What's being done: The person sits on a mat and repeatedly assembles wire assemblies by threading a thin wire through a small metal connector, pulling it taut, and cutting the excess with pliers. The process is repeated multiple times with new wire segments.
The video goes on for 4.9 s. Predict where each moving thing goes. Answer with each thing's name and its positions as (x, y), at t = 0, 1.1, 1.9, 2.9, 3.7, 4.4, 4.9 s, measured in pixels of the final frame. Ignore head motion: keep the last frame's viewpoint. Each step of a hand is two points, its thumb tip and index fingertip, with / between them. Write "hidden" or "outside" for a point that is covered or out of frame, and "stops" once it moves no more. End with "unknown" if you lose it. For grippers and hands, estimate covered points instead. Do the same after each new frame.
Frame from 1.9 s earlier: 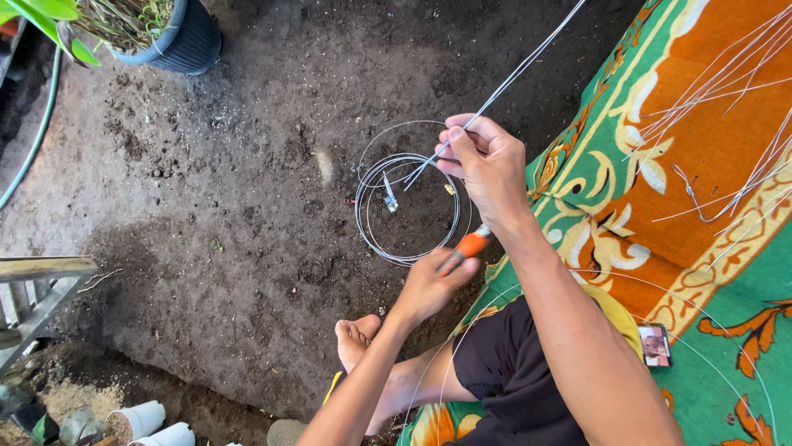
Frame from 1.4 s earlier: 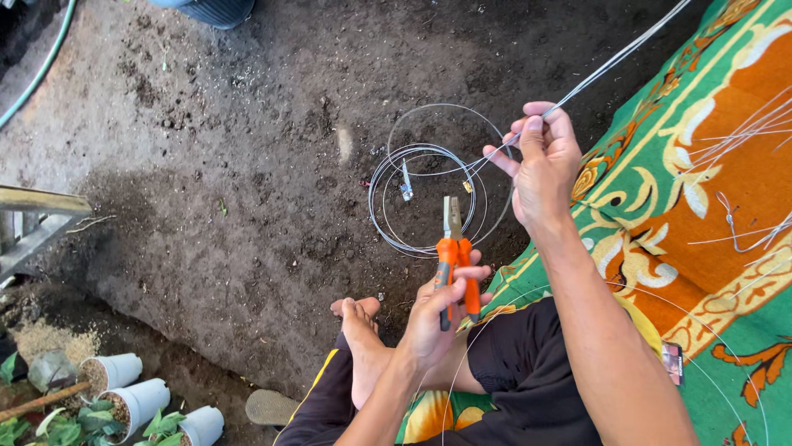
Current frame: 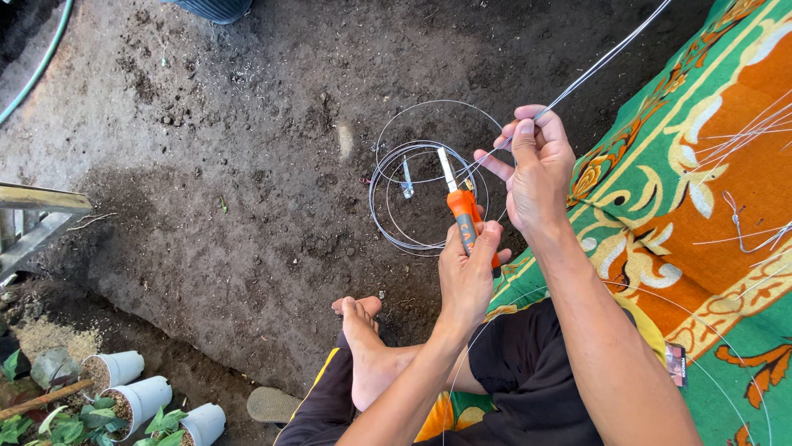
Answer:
orange-handled pliers: (462, 204) (459, 204) (458, 204) (444, 247) (485, 238) (528, 249) (641, 208)
thin silver wire length: (577, 83) (572, 90) (568, 91) outside (771, 66) stops
left hand: (491, 224)/(497, 230) (492, 221)/(492, 226) (494, 218)/(484, 216) (472, 273)/(464, 259) (493, 278)/(477, 252) (526, 293)/(517, 271) (629, 271)/(625, 241)
right hand: (522, 122)/(515, 116) (517, 125)/(511, 119) (514, 126)/(510, 121) (750, 125)/(757, 94) (497, 220)/(504, 192) (553, 183)/(545, 174) (579, 192)/(574, 186)

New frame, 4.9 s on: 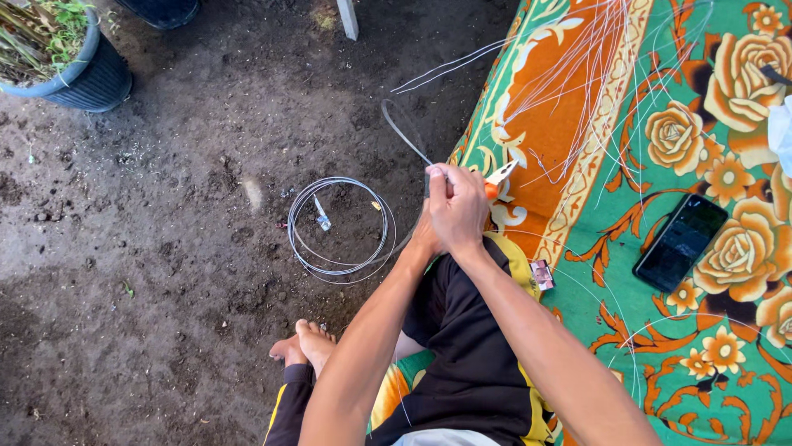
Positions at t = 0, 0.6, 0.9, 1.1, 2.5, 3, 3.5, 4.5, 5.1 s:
orange-handled pliers: (493, 185) (488, 201) stops
thin silver wire length: (693, 315) (693, 315) (693, 315) (696, 308) (648, 344) hidden hidden (280, 136) (332, 146)
left hand: (487, 219)/(479, 200) (423, 249)/(424, 245) (401, 301)/(404, 293) (410, 305)/(406, 289) (403, 295)/(402, 290) (405, 296)/(405, 292) (352, 319)/(374, 304) (329, 280)/(316, 237) (395, 265)/(365, 212)
right hand: (433, 167)/(430, 165) (430, 196)/(425, 182) (576, 245)/(583, 234) (596, 285)/(601, 281) (684, 317)/(679, 320) unknown

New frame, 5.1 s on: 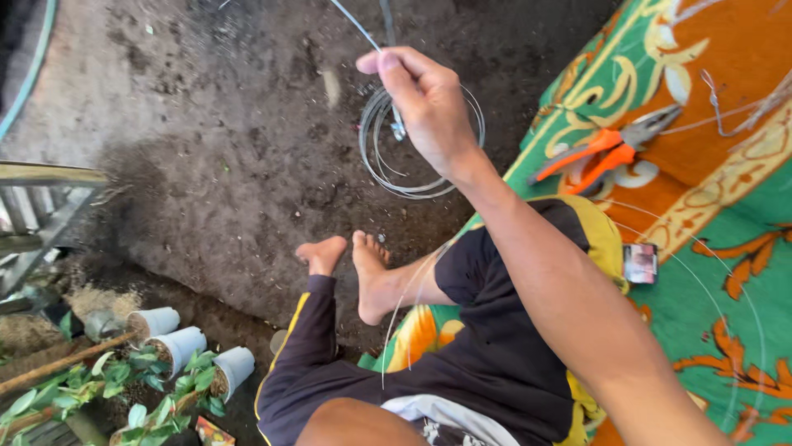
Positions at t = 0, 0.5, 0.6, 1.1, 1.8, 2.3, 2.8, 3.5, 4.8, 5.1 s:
thin silver wire length: (365, 35) (357, 17) (360, 20) (359, 29) (365, 59) (361, 110) (319, 92) outside (281, 11) (358, 15)
left hand: (447, 231)/(422, 145) (321, 345)/(307, 339) (322, 350)/(316, 347) (327, 354)/(306, 339) (324, 348)/(306, 343) (294, 258)/(241, 241) (277, 191)/(284, 207) (371, 175)/(380, 159) (424, 168)/(439, 180) (428, 182)/(442, 184)
right hand: (385, 59)/(364, 67) (392, 58)/(372, 64) (389, 73)/(372, 79) (406, 64)/(395, 76) (409, 85)/(400, 94) (394, 121)/(389, 123) (418, 122)/(425, 120) (486, 24)/(460, 29) (420, 103)/(414, 131) (449, 72)/(439, 102)

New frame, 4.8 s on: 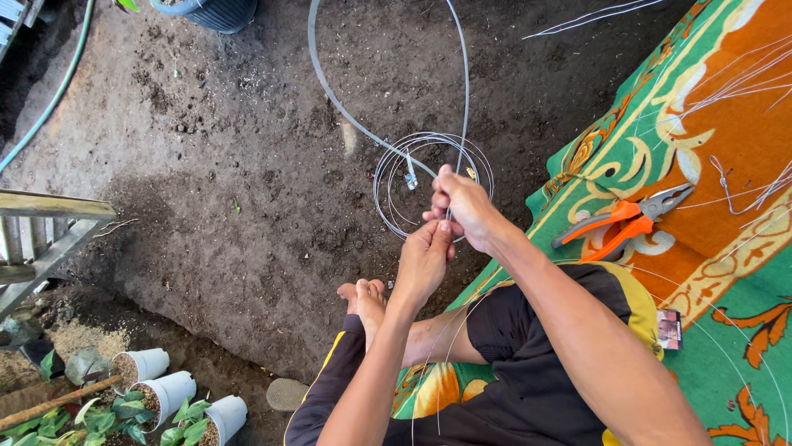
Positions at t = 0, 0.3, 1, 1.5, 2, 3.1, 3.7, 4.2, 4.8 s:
thin silver wire length: (324, 81) (394, 89) (428, 96) (420, 105) (423, 104) (430, 102) (449, 107) (500, 119) (499, 193)
left hand: (446, 224)/(459, 236) (450, 238)/(462, 240) (444, 242)/(454, 226) (448, 236)/(453, 221) (451, 236)/(456, 226) (436, 225)/(451, 217) (452, 233)/(457, 233) (442, 265)/(448, 266) (401, 298)/(405, 293)
right hand: (444, 165)/(436, 190) (474, 141)/(462, 166) (513, 127)/(482, 152) (510, 129)/(476, 155) (512, 127)/(481, 157) (514, 128)/(480, 158) (505, 129)/(475, 154) (524, 120)/(504, 139) (565, 107)/(539, 127)

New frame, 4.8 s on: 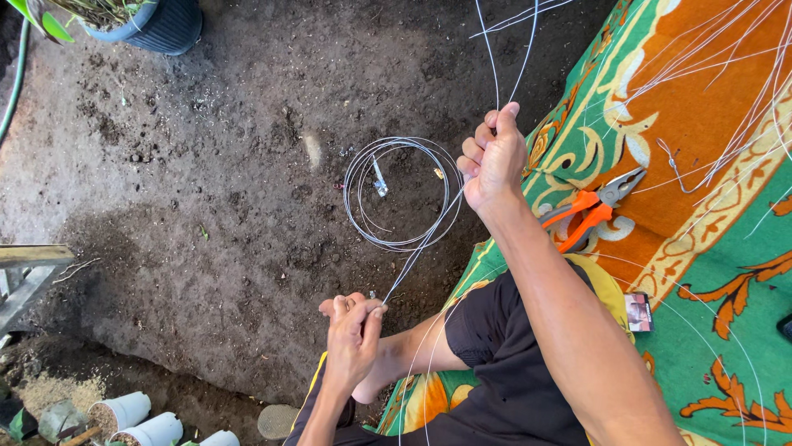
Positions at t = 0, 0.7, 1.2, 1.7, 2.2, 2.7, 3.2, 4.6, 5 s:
thin silver wire length: (460, 195) (439, 205) (445, 207) (449, 203) (447, 203) (456, 205) (421, 207) (403, 197) (423, 186)
left hand: (376, 311)/(380, 305) (312, 320)/(314, 313) (316, 320)/(316, 313) (317, 316)/(318, 309) (318, 305)/(322, 297) (330, 289)/(296, 244) (194, 255)/(110, 248) (405, 216)/(414, 210) (414, 225)/(431, 223)
right hand: (514, 103)/(492, 125) (568, 93)/(534, 111) (576, 95)/(559, 108) (560, 100)/(566, 109) (579, 89)/(559, 103) (556, 80)/(516, 106) (592, 94)/(555, 107) (402, 154)/(387, 164) (426, 129)/(412, 134)

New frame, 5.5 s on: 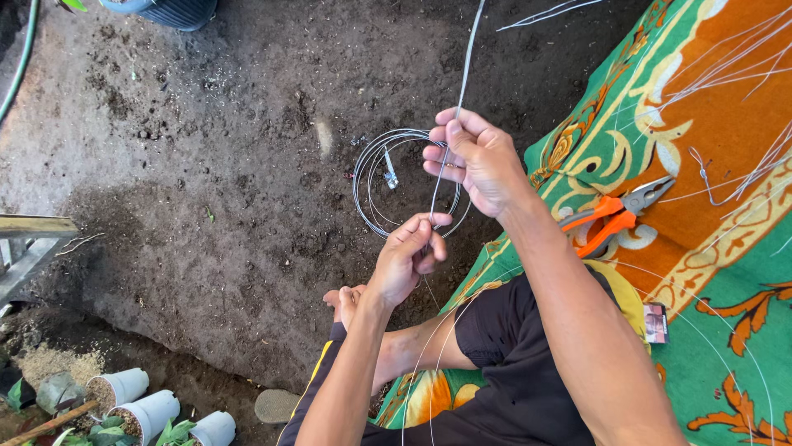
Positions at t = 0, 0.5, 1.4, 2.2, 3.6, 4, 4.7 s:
thin silver wire length: (439, 180) (455, 172) (443, 179) (460, 187) (430, 198) (441, 201) (463, 207)
left hand: (422, 220)/(444, 219) (435, 226)/(454, 228) (428, 234)/(446, 239) (427, 261)/(445, 262) (429, 229)/(441, 214) (435, 238)/(448, 234) (462, 234)/(473, 231)
right hand: (447, 127)/(433, 123) (473, 112)/(461, 107) (457, 129)/(443, 129) (484, 110)/(471, 105) (431, 140)/(417, 143) (450, 123)/(437, 115) (457, 118)/(445, 117)

